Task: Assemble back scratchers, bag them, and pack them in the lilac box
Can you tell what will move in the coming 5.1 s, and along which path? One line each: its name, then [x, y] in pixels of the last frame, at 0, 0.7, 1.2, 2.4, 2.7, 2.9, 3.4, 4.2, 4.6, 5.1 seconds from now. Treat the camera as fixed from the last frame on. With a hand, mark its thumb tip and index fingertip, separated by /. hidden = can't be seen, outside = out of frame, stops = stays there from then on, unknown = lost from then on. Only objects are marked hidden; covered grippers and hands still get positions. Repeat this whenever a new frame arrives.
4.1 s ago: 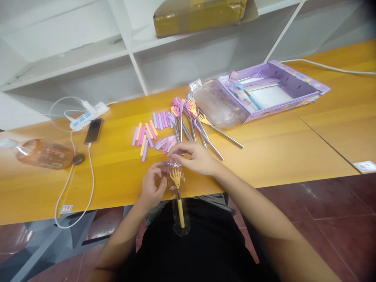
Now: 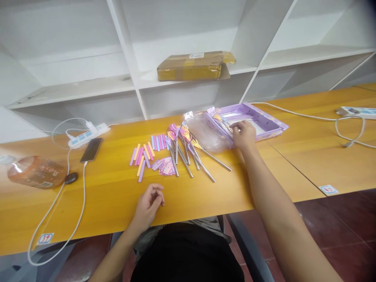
purple handle sleeve: [133, 157] [133, 157] [133, 155] [158, 188] [166, 197] [169, 200] [170, 200] [169, 202] [167, 207] [164, 209]
purple-claw telescopic back scratcher: [200, 163] [200, 163] [200, 163] [203, 158] [209, 170] [208, 192] [207, 183] [204, 188] [200, 193] [195, 199]
left hand: [162, 195]/[162, 191] [133, 178]/[135, 178] [132, 157]/[129, 155] [157, 190]/[161, 191] [165, 199]/[169, 201] [168, 202]/[174, 200] [169, 203]/[171, 208] [168, 203]/[170, 208] [167, 209]/[165, 216] [166, 210]/[163, 218]
right hand: [234, 127]/[228, 128] [209, 142]/[205, 146] [201, 147]/[202, 150] [197, 144]/[208, 146] [216, 152]/[229, 160] [221, 175]/[227, 190] [222, 176]/[225, 190] [221, 178]/[223, 191] [215, 184]/[215, 199] [207, 192]/[207, 211]

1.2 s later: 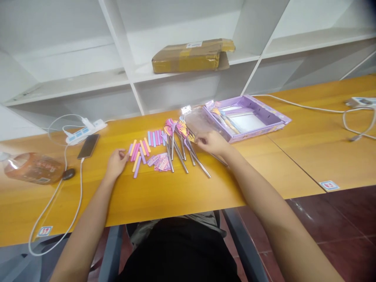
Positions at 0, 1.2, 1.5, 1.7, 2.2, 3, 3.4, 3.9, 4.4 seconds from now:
purple handle sleeve: [129, 151] [152, 184] [160, 192] [162, 195] [164, 196] [163, 197] [161, 202] stops
purple-claw telescopic back scratcher: [196, 159] [198, 153] [203, 166] [201, 187] [201, 179] [198, 184] [194, 189] [188, 195] [188, 192]
left hand: [128, 153]/[126, 151] [151, 186]/[155, 187] [158, 195]/[163, 196] [161, 197]/[168, 195] [162, 199]/[165, 203] [162, 198]/[164, 203] [161, 204]/[159, 211] stops
right hand: [197, 142]/[198, 146] [193, 139]/[204, 141] [209, 147]/[223, 156] [214, 171]/[220, 186] [216, 172]/[219, 186] [214, 174]/[217, 187] [208, 180]/[208, 195] [199, 189]/[200, 206] [211, 175]/[201, 190]

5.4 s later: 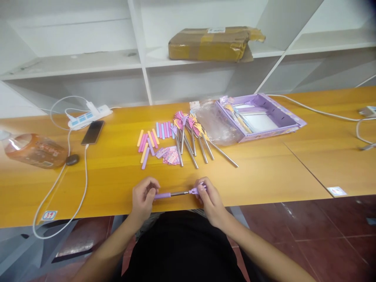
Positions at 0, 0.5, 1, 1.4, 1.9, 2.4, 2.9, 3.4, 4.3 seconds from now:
purple handle sleeve: [162, 196] [164, 196] [166, 195] [169, 206] [168, 194] [160, 197] [150, 201] [140, 204] [90, 186]
purple-claw telescopic back scratcher: [184, 193] [183, 194] [189, 189] [193, 196] [191, 193] [179, 200] [177, 199] [182, 201] [191, 183]
left hand: [155, 187]/[158, 190] [157, 189]/[160, 191] [160, 195]/[159, 181] [171, 219]/[168, 204] [171, 199]/[168, 195] [168, 199]/[165, 201] [159, 197]/[162, 201] [170, 197]/[170, 204] [121, 180]/[123, 181]
right hand: [199, 184]/[197, 190] [195, 186]/[194, 191] [206, 178]/[204, 186] [211, 179]/[208, 189] [205, 187]/[206, 195] [192, 199]/[191, 191] [193, 205]/[182, 203] [195, 201]/[188, 202] [264, 183]/[261, 181]

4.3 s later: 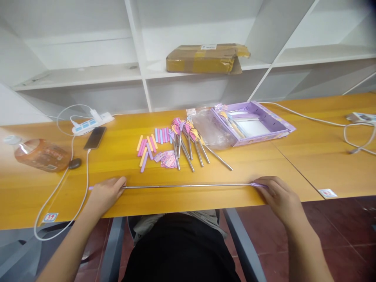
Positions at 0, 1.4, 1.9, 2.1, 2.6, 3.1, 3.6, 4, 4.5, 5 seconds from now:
purple-claw telescopic back scratcher: [188, 186] [178, 188] [173, 204] [173, 201] [175, 200] [193, 199] [196, 197] [195, 191] [190, 192] [181, 188]
left hand: [121, 183]/[123, 184] [144, 193]/[146, 196] [157, 204]/[159, 208] [159, 202]/[160, 205] [161, 202]/[160, 205] [135, 201]/[139, 205] [116, 197]/[118, 202] [121, 195]/[122, 199] [131, 198]/[132, 201] [156, 192]/[158, 195]
right hand: [257, 185]/[254, 184] [215, 189]/[198, 182] [191, 203]/[183, 202] [186, 201]/[180, 201] [187, 200]/[183, 201] [248, 196]/[238, 195] [272, 195]/[265, 193] [265, 188]/[261, 186] [244, 187]/[242, 186] [204, 188]/[196, 188]

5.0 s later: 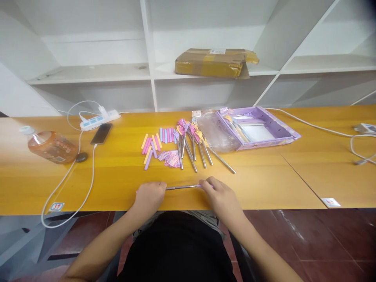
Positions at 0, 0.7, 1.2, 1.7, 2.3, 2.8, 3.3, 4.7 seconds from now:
purple-claw telescopic back scratcher: [183, 187] [177, 192] [179, 188] [195, 190] [195, 187] [200, 187] [198, 187] [182, 183]
left hand: [158, 189]/[159, 193] [166, 192]/[165, 195] [158, 189]/[158, 192] [118, 176]/[116, 185] [122, 179]/[123, 185] [122, 179]/[123, 185] [129, 185]/[130, 190] [170, 188]/[167, 191]
right hand: [206, 188]/[198, 188] [184, 192]/[185, 195] [199, 190]/[195, 191] [278, 197]/[267, 193] [268, 192]/[261, 186] [279, 191]/[274, 186] [274, 189]/[264, 180] [212, 155]/[209, 161]

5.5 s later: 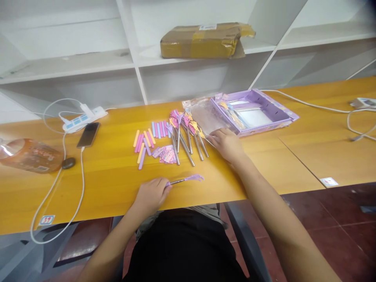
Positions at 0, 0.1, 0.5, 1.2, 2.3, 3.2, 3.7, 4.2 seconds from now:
purple handle sleeve: [167, 185] [167, 185] [168, 185] [167, 184] [169, 183] [202, 205] [202, 207] [204, 194]
purple-claw telescopic back scratcher: [180, 181] [181, 181] [181, 181] [181, 181] [179, 172] [191, 180] [193, 180] [193, 178]
clear plastic bag: hidden hidden [209, 121] [205, 123] [156, 185] [156, 181] [159, 191] [151, 189]
left hand: [169, 185]/[167, 188] [169, 185]/[167, 188] [169, 186]/[167, 188] [168, 185]/[167, 183] [177, 191]/[177, 194] [173, 187]/[166, 188] [178, 201]/[173, 180] [173, 191]/[164, 176]
right hand: [210, 136]/[209, 135] [213, 134]/[212, 131] [217, 136]/[221, 126] [219, 130]/[213, 129] [186, 180]/[180, 172] [181, 188]/[180, 176] [181, 183]/[181, 180] [195, 179]/[187, 178]

